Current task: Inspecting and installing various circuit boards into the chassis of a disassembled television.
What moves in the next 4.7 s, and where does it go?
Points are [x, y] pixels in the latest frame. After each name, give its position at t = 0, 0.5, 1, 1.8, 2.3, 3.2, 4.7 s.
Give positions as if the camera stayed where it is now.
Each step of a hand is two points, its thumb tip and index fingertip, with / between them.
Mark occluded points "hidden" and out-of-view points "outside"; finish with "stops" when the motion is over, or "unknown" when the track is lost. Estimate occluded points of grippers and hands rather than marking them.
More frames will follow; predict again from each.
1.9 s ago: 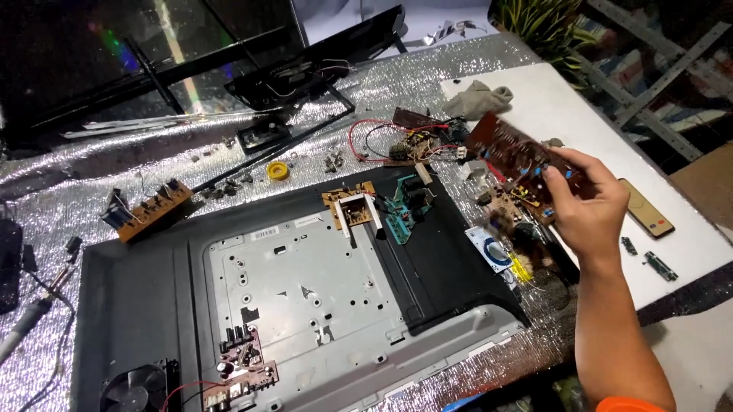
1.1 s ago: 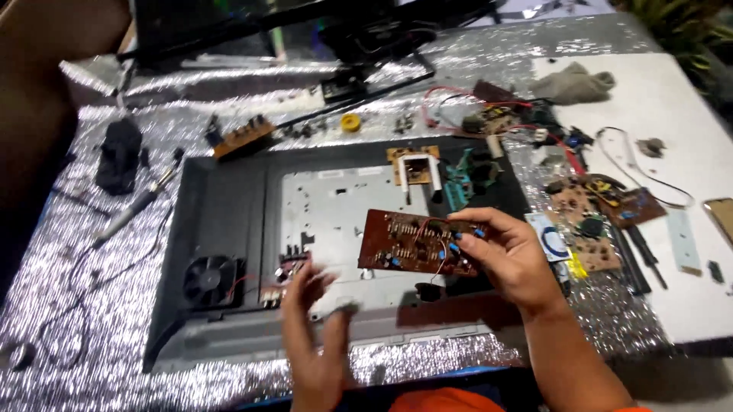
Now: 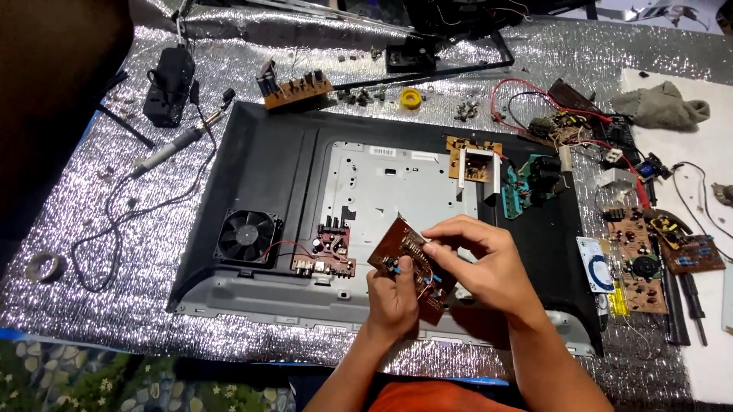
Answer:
reddish-brown rectangular circuit board: [412, 261] [409, 262] [413, 267] [390, 264] [390, 265] [523, 251] [399, 244]
small round wired rotary switch: hidden hidden hidden [408, 319] [405, 318] hidden [431, 290]
left hand: [409, 261]/[419, 287] [407, 255]/[418, 294] [413, 260]/[422, 295] [362, 253]/[396, 296] [364, 251]/[395, 295] [492, 268]/[495, 254] [356, 340]/[361, 359]
right hand: [429, 252]/[424, 240] [421, 242]/[424, 248] [429, 255]/[433, 256] [456, 233]/[454, 221] [425, 280]/[423, 239] [559, 278]/[564, 265] [431, 236]/[428, 228]

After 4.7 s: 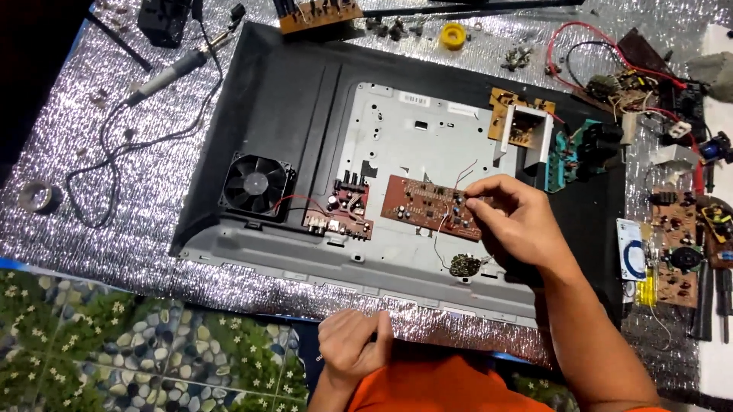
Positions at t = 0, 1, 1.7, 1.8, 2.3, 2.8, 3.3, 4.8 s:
reddish-brown rectangular circuit board: [431, 208] [421, 204] [423, 214] [424, 216] [431, 236] stops
small round wired rotary switch: [464, 265] [464, 265] [464, 269] [464, 272] [474, 287] [454, 305] [449, 307] [428, 203]
left hand: [378, 309]/[381, 329] [366, 292]/[372, 309] [363, 291]/[371, 304] [363, 291]/[370, 304] [362, 290]/[361, 275] [394, 278]/[383, 245] [386, 278]/[384, 254] [379, 282]/[384, 258]
right hand: [472, 205]/[469, 196] [455, 234]/[452, 184] [458, 243]/[452, 193] [460, 246]/[453, 196] [469, 266]/[460, 214] [473, 271]/[469, 213] [454, 314]/[468, 302] [442, 223]/[448, 213]

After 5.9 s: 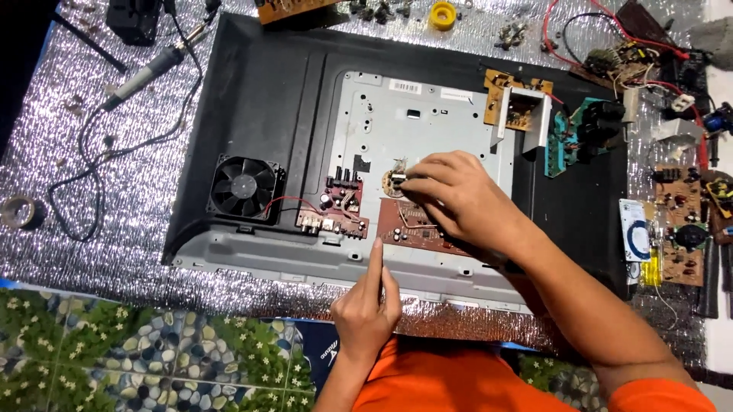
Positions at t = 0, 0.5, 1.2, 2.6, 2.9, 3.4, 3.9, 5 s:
reddish-brown rectangular circuit board: [421, 227] [421, 227] [421, 227] [435, 232] [445, 230] stops
small round wired rotary switch: [395, 182] [404, 178] [406, 179] [418, 180] [418, 180] [416, 183] [421, 185] [528, 246]
right hand: [425, 203]/[408, 186] [431, 199]/[419, 178] [428, 196]/[414, 173] [473, 251]/[462, 220] [466, 205]/[457, 175] [426, 196]/[413, 182] [437, 194]/[420, 171] [531, 259]/[538, 239]

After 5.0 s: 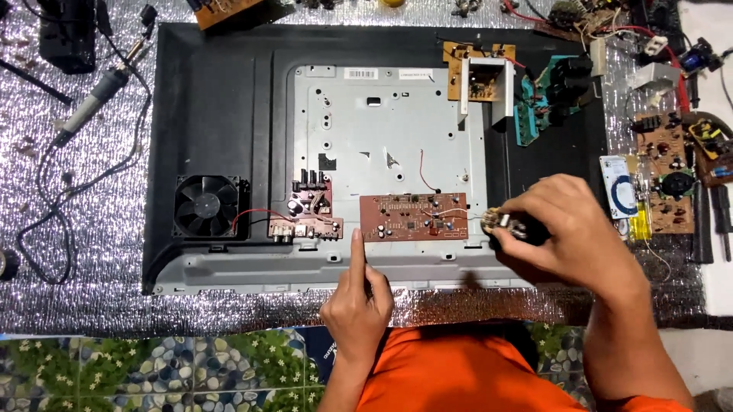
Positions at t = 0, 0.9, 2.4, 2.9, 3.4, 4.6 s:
reddish-brown rectangular circuit board: [413, 217] [413, 217] [425, 215] [431, 212] stops
left hand: [363, 269]/[354, 234] [366, 269]/[358, 232] [375, 273]/[364, 227] [374, 271]/[364, 225] [375, 272]/[365, 228] [380, 271]/[367, 220]
right hand: [502, 234]/[506, 213] [501, 234]/[503, 211] [473, 238]/[471, 213] [502, 235]/[504, 187] [506, 232]/[504, 205] [507, 238]/[519, 202]

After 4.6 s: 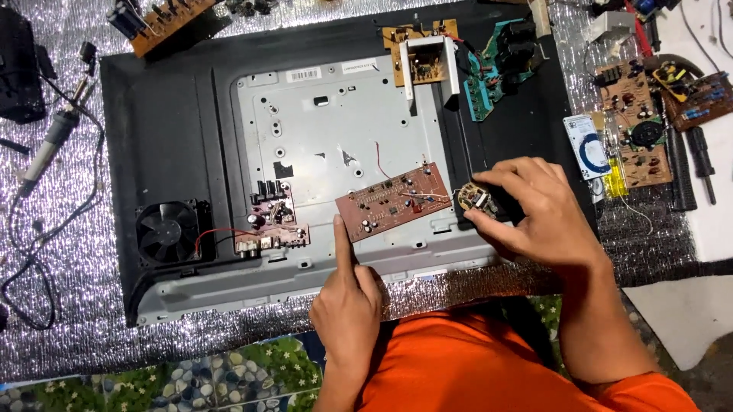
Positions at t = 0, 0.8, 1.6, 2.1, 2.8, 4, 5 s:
reddish-brown rectangular circuit board: [393, 203] [393, 208] [411, 207] [413, 200] [417, 199] [407, 198] [400, 202]
small round wired rotary switch: [473, 198] [465, 206] [478, 207] [484, 202] [493, 197] [473, 209] [473, 209]
left hand: [353, 268]/[329, 221] [366, 269]/[322, 227] [376, 271]/[359, 222] [377, 263]/[354, 219] [384, 259]/[340, 223] [388, 261]/[351, 221] [388, 264]/[340, 227]
right hand: [472, 216]/[478, 179] [443, 227]/[437, 175] [464, 225]/[459, 188] [469, 222]/[462, 174] [493, 209]/[496, 182] [459, 219]/[460, 188] [453, 223]/[448, 171]

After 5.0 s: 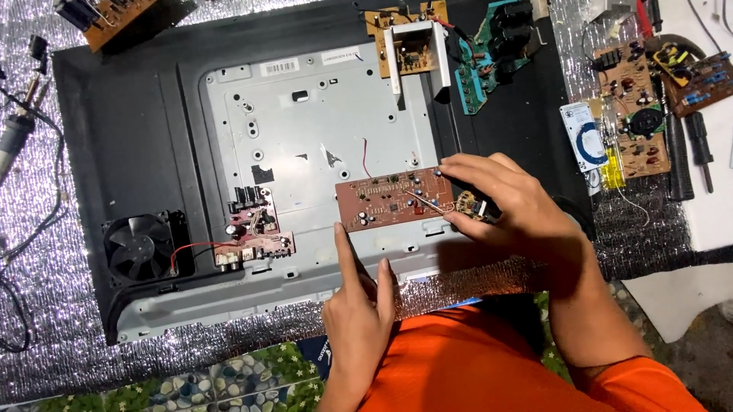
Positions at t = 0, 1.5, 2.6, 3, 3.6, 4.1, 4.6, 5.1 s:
left hand: [383, 264]/[330, 228] [369, 281]/[337, 249] [356, 228]/[342, 209] [356, 228]/[318, 205] [348, 238]/[338, 220] [351, 234]/[330, 216] [351, 234]/[326, 212] [352, 239]/[332, 218]
right hand: [451, 220]/[445, 167] [376, 136]/[383, 129] [613, 107]/[626, 80] [482, 218]/[485, 174] [489, 223]/[484, 170] [449, 224]/[439, 165] [455, 215]/[440, 160] [457, 212]/[440, 155]

